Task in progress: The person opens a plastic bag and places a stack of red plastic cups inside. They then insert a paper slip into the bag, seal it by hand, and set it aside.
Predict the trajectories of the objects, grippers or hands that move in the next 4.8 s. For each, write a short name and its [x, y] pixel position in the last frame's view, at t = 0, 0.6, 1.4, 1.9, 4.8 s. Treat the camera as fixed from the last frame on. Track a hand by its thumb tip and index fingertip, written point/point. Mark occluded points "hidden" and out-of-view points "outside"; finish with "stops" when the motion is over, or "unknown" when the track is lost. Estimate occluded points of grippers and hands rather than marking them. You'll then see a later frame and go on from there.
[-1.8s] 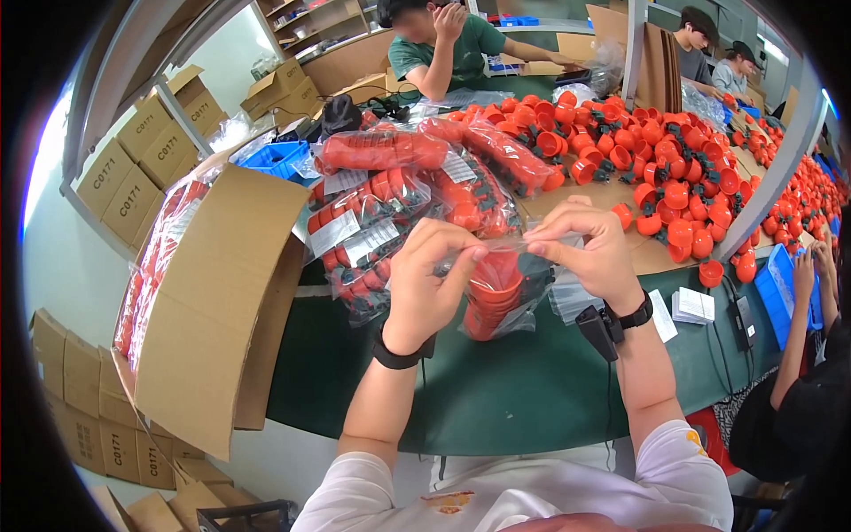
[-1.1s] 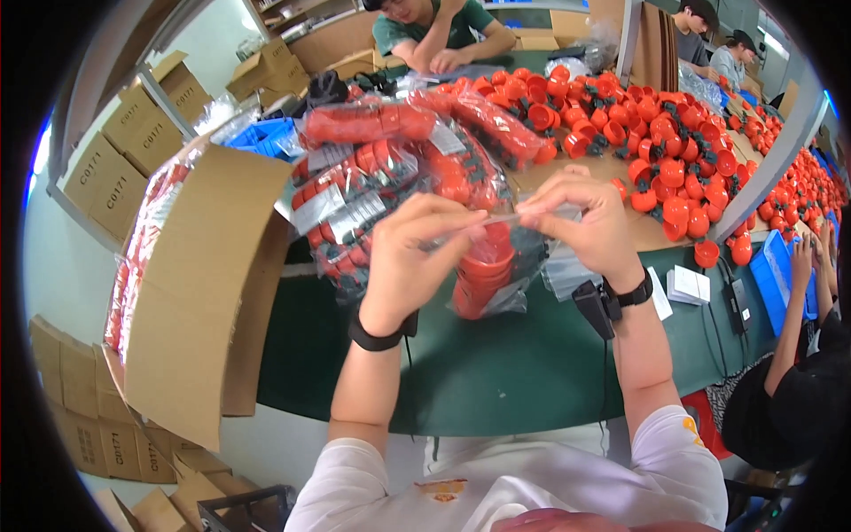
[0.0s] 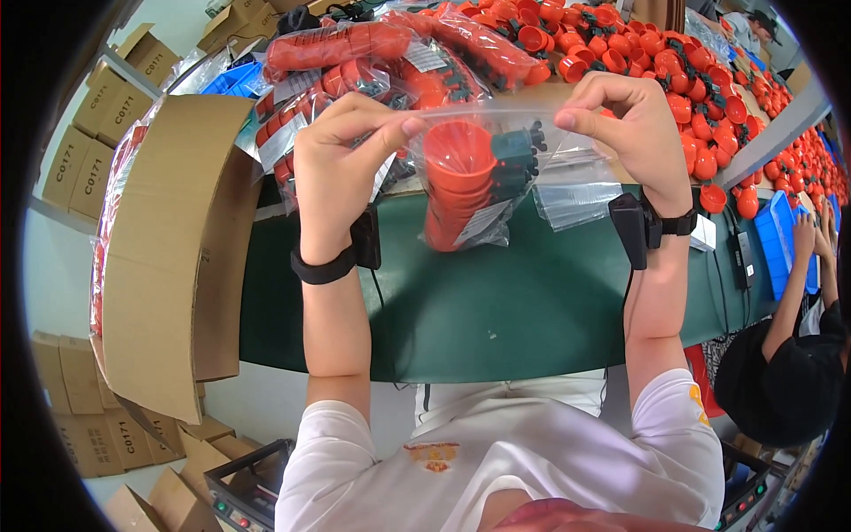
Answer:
labeled clear bag of stacked red cups: [476, 180] [446, 149] [386, 127] [358, 125] [503, 75]
left hand: [419, 125]/[412, 120] [442, 119]/[440, 100] [320, 93]/[335, 77] [279, 111]/[318, 79] unknown
right hand: [561, 119]/[568, 121] [575, 58]/[549, 66] [449, 157]/[476, 76] [449, 132]/[446, 96] outside/[745, 514]

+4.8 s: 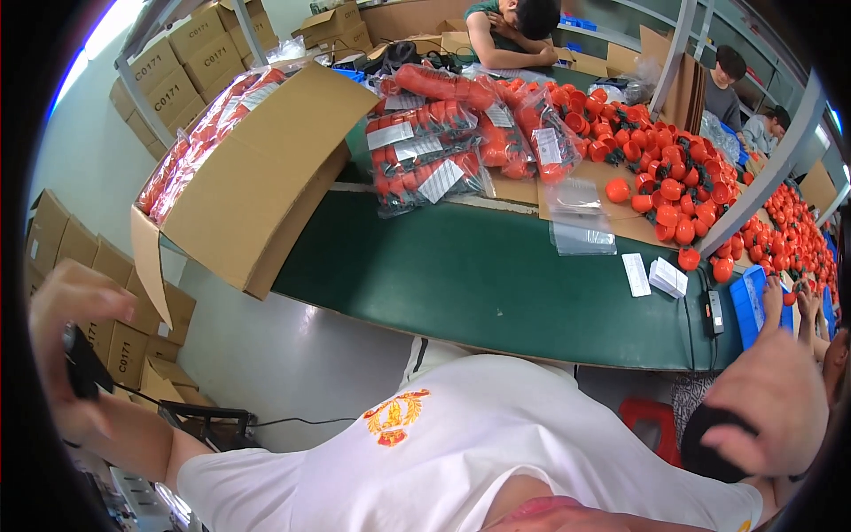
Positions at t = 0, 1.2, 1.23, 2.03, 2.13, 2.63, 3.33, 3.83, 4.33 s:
clear zip bag: hidden hidden hidden [589, 231] [589, 231] [589, 231] [584, 224] [582, 195] [576, 240]
left hand: [143, 433]/[128, 283] [372, 429]/[449, 363] [377, 418]/[449, 356] [472, 273]/[482, 242] [489, 255]/[501, 222] [549, 254]/[557, 236] [550, 249]/[566, 224] [548, 194]/[554, 172] [545, 240]/[549, 252]
right hand: [704, 456]/[714, 399] [641, 471]/[602, 390] [643, 455]/[605, 376] [602, 262]/[608, 244] [599, 254]/[604, 238] [577, 266]/[572, 249] [586, 234]/[584, 218] [641, 204]/[616, 236] [606, 215]/[595, 205]

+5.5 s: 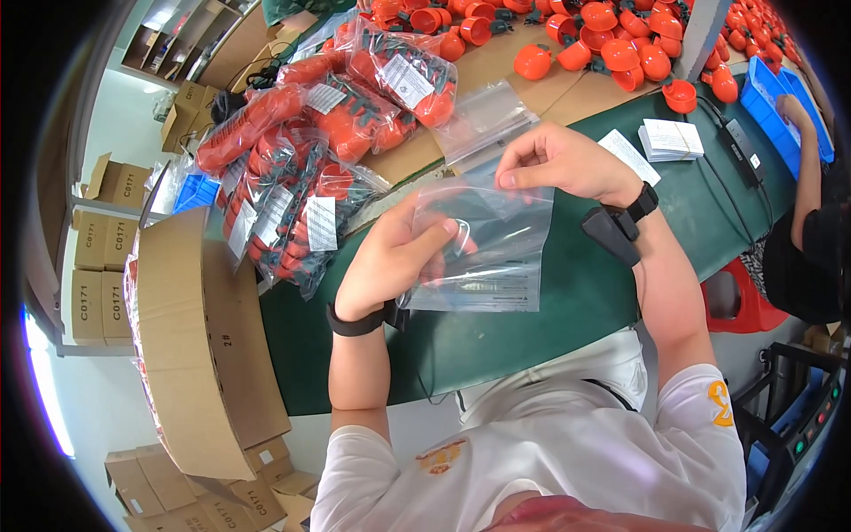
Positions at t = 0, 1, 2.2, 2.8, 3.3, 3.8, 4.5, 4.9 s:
clear zip bag: [479, 250] [473, 216] [474, 208] [479, 218] [472, 217] [469, 216] [458, 192] [456, 193]
left hand: [452, 227]/[464, 195] [461, 195]/[469, 205] [462, 202]/[465, 217] [461, 210]/[464, 225] [462, 210]/[472, 238] [450, 200]/[465, 226] [400, 198]/[394, 164] [395, 191]/[383, 160]
right hand: [504, 181]/[499, 187] [474, 215]/[485, 205] [474, 222]/[490, 209] [475, 227]/[489, 230] [472, 215]/[484, 229] [474, 199]/[494, 208] [507, 157]/[535, 167] [507, 155]/[535, 165]

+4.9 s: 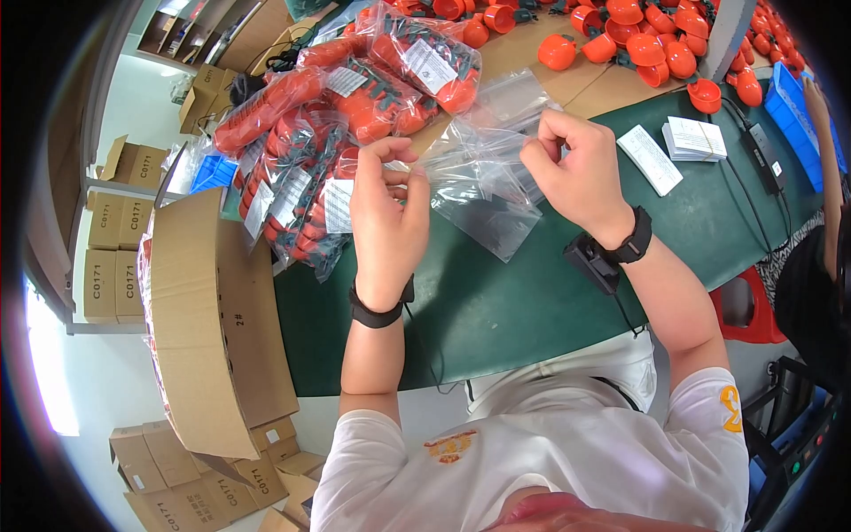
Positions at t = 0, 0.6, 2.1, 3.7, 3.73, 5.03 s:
clear zip bag: [479, 180] [467, 257] [460, 206] [472, 221] [471, 220] [460, 194]
red plastic cup with dark valve: [598, 48] [598, 48] [505, 155] [469, 217] [468, 217] [441, 179]
left hand: [416, 174]/[405, 143] [400, 178]/[406, 143] [428, 200]/[417, 182] [463, 240]/[450, 198] [463, 237]/[448, 192] [477, 191]/[457, 163]
right hand: [531, 144]/[559, 155] [503, 232]/[492, 224] [520, 155]/[509, 123] [523, 206]/[513, 182] [524, 201]/[514, 176] [526, 160]/[530, 151]

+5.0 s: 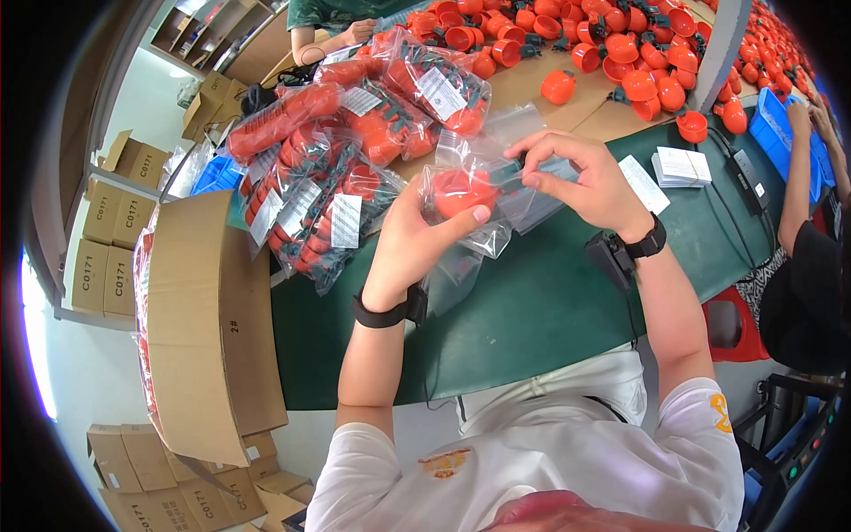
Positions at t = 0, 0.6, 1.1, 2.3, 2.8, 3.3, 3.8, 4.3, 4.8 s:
clear zip bag: [468, 213] [497, 229] [511, 201] [482, 190] [488, 200] [505, 231] [502, 216] [505, 211] [514, 213]
red plastic cup with dark valve: [461, 193] [478, 221] [488, 218] [432, 216] [434, 209] [460, 228] [460, 220] [469, 220] [478, 230]
red plastic cup with dark valve: [557, 86] [557, 86] [557, 86] [557, 86] [537, 101] [514, 237] [473, 205] [483, 213] [486, 223]
left hand: [485, 211]/[465, 185] [495, 228]/[479, 183] [523, 248]/[472, 161] [476, 231]/[438, 166] [464, 226]/[450, 172] [492, 249]/[482, 204] [491, 222]/[485, 195] [511, 249]/[485, 194] [517, 254]/[496, 188]
right hand: [529, 184]/[533, 176] [546, 182]/[544, 189] [544, 262]/[528, 218] [575, 80]/[560, 58] [564, 123]/[567, 108] [558, 215]/[546, 198] [550, 196]/[532, 195] [525, 248]/[500, 224] [527, 257]/[497, 235]

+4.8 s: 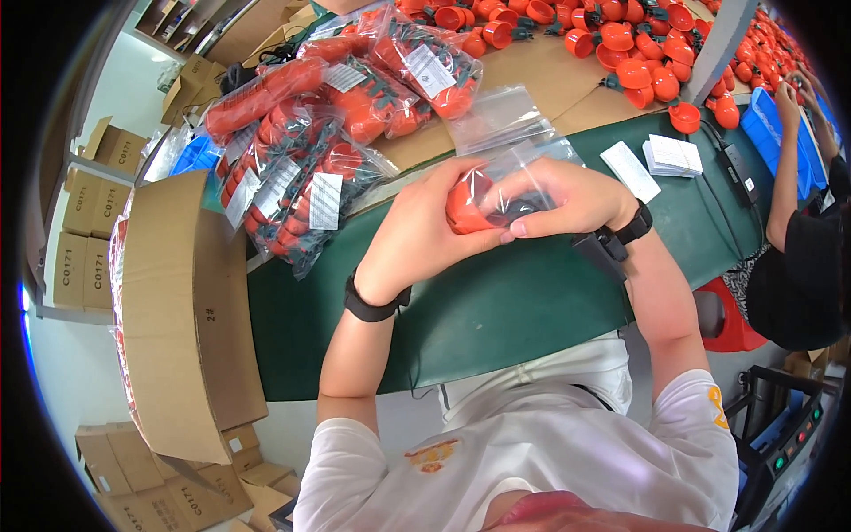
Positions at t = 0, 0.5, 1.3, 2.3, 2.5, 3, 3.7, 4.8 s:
clear zip bag: [503, 193] [480, 173] [455, 165] [454, 162] [449, 162] [479, 192] [484, 203] [511, 236]
red plastic cup with dark valve: [464, 210] [444, 195] [417, 192] [411, 185] [406, 185] [434, 202] [462, 230] [489, 263]
red plastic cup with dark valve: [476, 201] [458, 185] [427, 181] [422, 176] [416, 175] [445, 195] [477, 208] [499, 243]
red plastic cup with dark valve: [633, 73] [634, 76] [567, 102] [522, 91] [519, 75] [477, 186] [477, 172] [501, 211]
left hand: [505, 237]/[483, 167] [489, 219]/[451, 151] [465, 210]/[425, 142] [455, 203]/[416, 143] [450, 201]/[414, 144] [475, 226]/[451, 162] [488, 183]/[481, 165] [532, 224]/[506, 165]
right hand: [516, 239]/[484, 216] [619, 83]/[625, 50] [572, 110]/[557, 97] [538, 114]/[541, 99] [544, 104]/[545, 85] [532, 185]/[519, 163] [512, 179]/[506, 169] [518, 220]/[530, 227]

